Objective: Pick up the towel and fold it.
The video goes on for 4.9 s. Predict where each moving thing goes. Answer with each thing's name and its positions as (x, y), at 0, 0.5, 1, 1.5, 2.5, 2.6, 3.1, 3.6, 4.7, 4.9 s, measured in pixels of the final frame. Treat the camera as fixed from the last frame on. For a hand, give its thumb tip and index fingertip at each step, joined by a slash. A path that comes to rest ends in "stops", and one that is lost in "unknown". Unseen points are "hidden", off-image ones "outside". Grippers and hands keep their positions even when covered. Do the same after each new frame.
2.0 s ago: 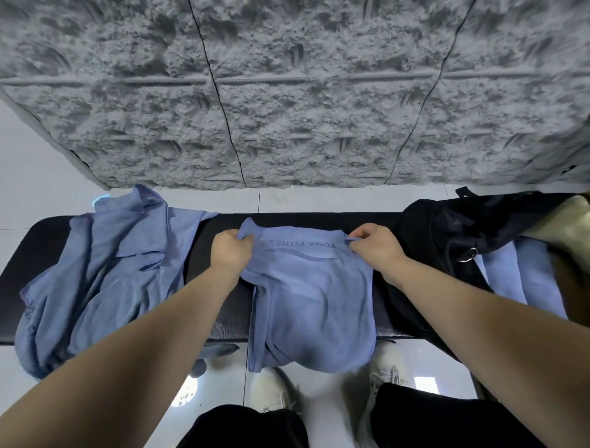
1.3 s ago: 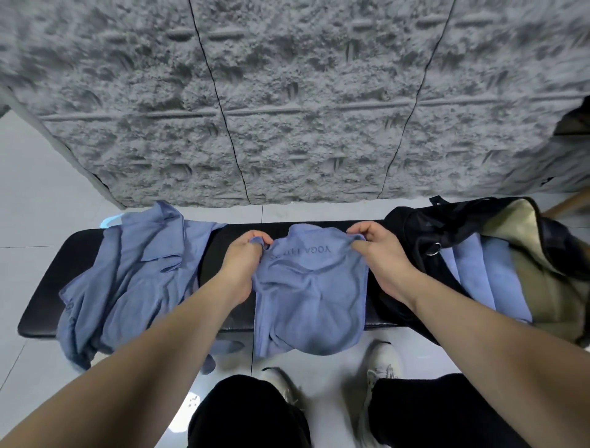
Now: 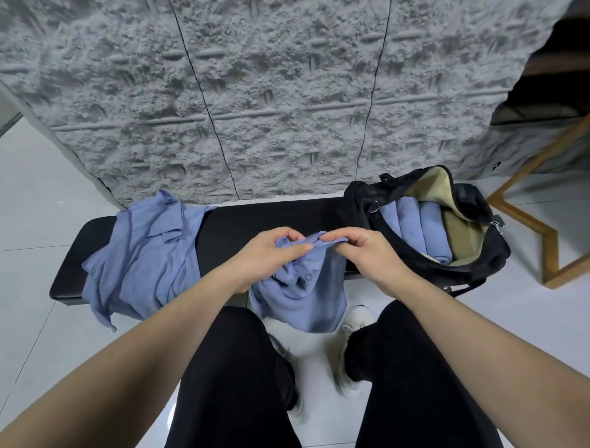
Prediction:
blue Yoga Fitness towel: (302, 285) (297, 282) (296, 281) (298, 284) (287, 257) (287, 254) (284, 233) (277, 200) (277, 236) (277, 239)
left hand: (310, 243)/(307, 247) (290, 232)/(288, 241) (317, 227)/(317, 234) (315, 227)/(319, 232) (211, 203)/(213, 225) (204, 211)/(205, 228) (216, 203)/(210, 209) (214, 157)/(213, 162) (223, 285)/(221, 284) (222, 284)/(222, 282)
right hand: (332, 244)/(322, 238) (332, 245)/(319, 237) (321, 241)/(316, 197) (317, 231)/(320, 232) (367, 187)/(377, 189) (365, 186)/(378, 186) (349, 169)/(361, 167) (330, 126)/(338, 126) (345, 254)/(338, 254) (345, 260)/(340, 261)

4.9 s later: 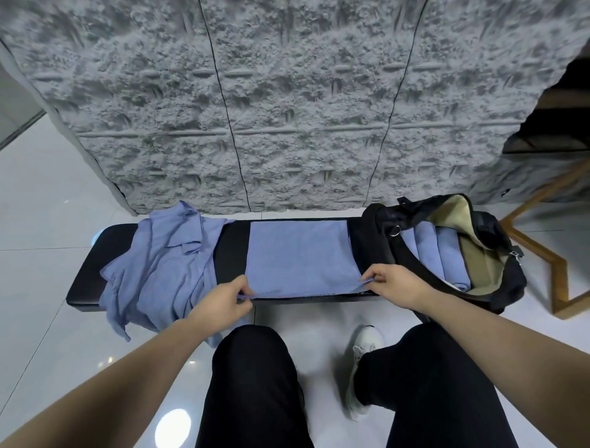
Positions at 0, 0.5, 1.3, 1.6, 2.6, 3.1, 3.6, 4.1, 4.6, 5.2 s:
left hand: (245, 301)/(245, 299) (244, 289)/(248, 291) (256, 235)/(250, 232) (258, 228)/(253, 229) (254, 259)/(247, 265) (253, 224)/(253, 220) (287, 207)/(292, 200) (286, 255)/(278, 248) (276, 272)/(275, 257) (303, 295)/(298, 281)
right hand: (367, 284)/(363, 285) (367, 295)/(368, 296) (349, 237)/(347, 239) (350, 229)/(348, 231) (320, 240)/(320, 226) (321, 250)/(330, 252) (329, 264)/(338, 265) (337, 279)/(343, 271) (332, 280)/(343, 276) (325, 298)/(324, 285)

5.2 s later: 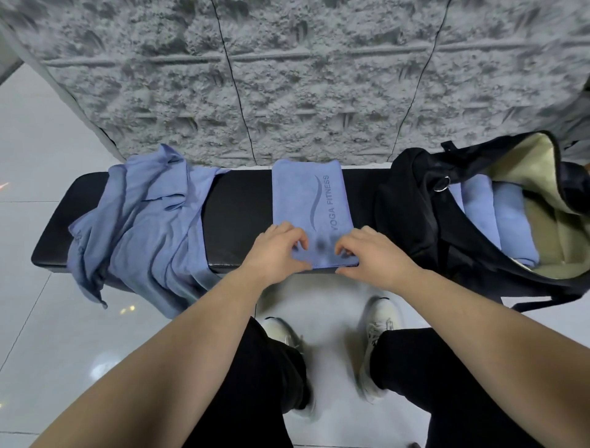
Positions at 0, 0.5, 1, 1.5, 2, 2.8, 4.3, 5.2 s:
blue Yoga Fitness towel: (312, 212) (312, 216) (315, 219) (313, 218) (313, 218) (314, 221) (316, 216) (322, 226)
left hand: (310, 264)/(304, 247) (286, 261)/(299, 257) (292, 260)/(292, 266) (279, 254)/(293, 253) (281, 253)/(298, 251) (295, 264)/(295, 261) (295, 251)/(301, 242) (304, 259)/(307, 253)
right hand: (337, 270)/(337, 254) (342, 264)/(341, 260) (345, 265)/(343, 267) (343, 259)/(340, 262) (351, 253)/(338, 256) (347, 262)/(336, 261) (341, 252)/(332, 243) (355, 263)/(339, 259)

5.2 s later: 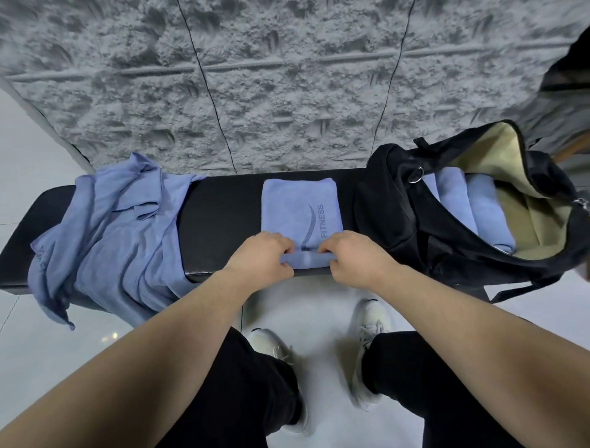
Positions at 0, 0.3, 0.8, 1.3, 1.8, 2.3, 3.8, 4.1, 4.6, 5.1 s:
left hand: (285, 260)/(288, 254) (286, 256)/(291, 252) (278, 245)/(289, 239) (274, 236)/(284, 238) (276, 255)/(283, 241) (275, 244)/(282, 239) (289, 248)/(284, 247) (288, 244)/(288, 246) (280, 240)/(286, 234) (279, 232)/(289, 233)
right hand: (337, 260)/(321, 257) (337, 257)/(317, 256) (330, 242)/(323, 241) (328, 252)/(319, 241) (329, 254)/(318, 249) (328, 241)/(318, 238) (331, 251)/(313, 240) (333, 245)/(316, 233) (323, 249)/(328, 243) (325, 244)/(318, 229)

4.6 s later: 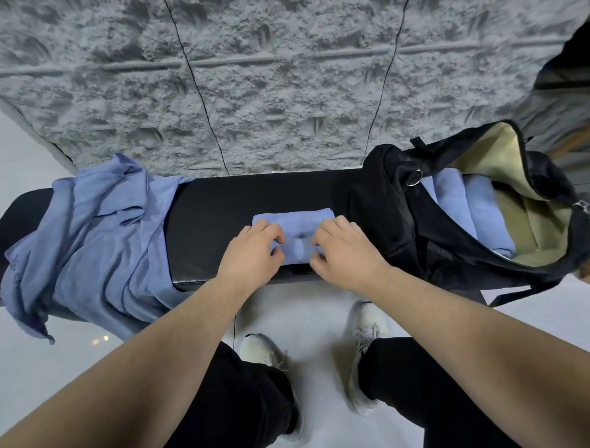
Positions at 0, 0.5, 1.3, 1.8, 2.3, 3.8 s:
blue Yoga Fitness towel: (295, 237) (295, 236) (295, 252) (294, 248) (295, 246) (287, 230)
left hand: (273, 246)/(279, 239) (272, 238)/(282, 239) (279, 257)/(277, 254) (276, 245)/(282, 242) (272, 244)/(285, 233) (275, 224)/(275, 209)
right hand: (318, 255)/(323, 249) (320, 249)/(313, 233) (318, 258)/(309, 246) (309, 262)/(299, 247) (320, 257)/(300, 235) (305, 249)/(303, 214)

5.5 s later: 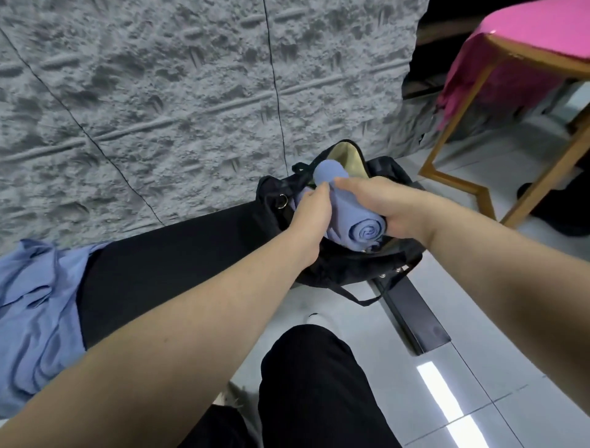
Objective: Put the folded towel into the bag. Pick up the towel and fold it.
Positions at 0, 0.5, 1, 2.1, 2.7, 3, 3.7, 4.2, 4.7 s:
blue Yoga Fitness towel: (348, 208) (380, 206) (387, 220) (381, 212) (375, 207) (375, 207) hidden hidden hidden
crumpled blue towel: (32, 309) (32, 309) (32, 309) (32, 309) (32, 309) (32, 309) (32, 309) outside outside
left hand: (327, 186)/(332, 194) (365, 224)/(361, 225) (372, 235)/(375, 224) (364, 231)/(363, 222) (285, 246)/(293, 230) (193, 292)/(203, 282) (61, 329)/(50, 322) (39, 320)/(48, 331) (91, 292)/(105, 287)
right hand: (335, 181)/(334, 200) (382, 188)/(377, 201) (378, 208)/(381, 206) (373, 202)/(368, 207) (274, 216)/(274, 229) (218, 255)/(221, 238) (127, 306)/(124, 309) (120, 305)/(118, 311) (85, 285)/(87, 298)

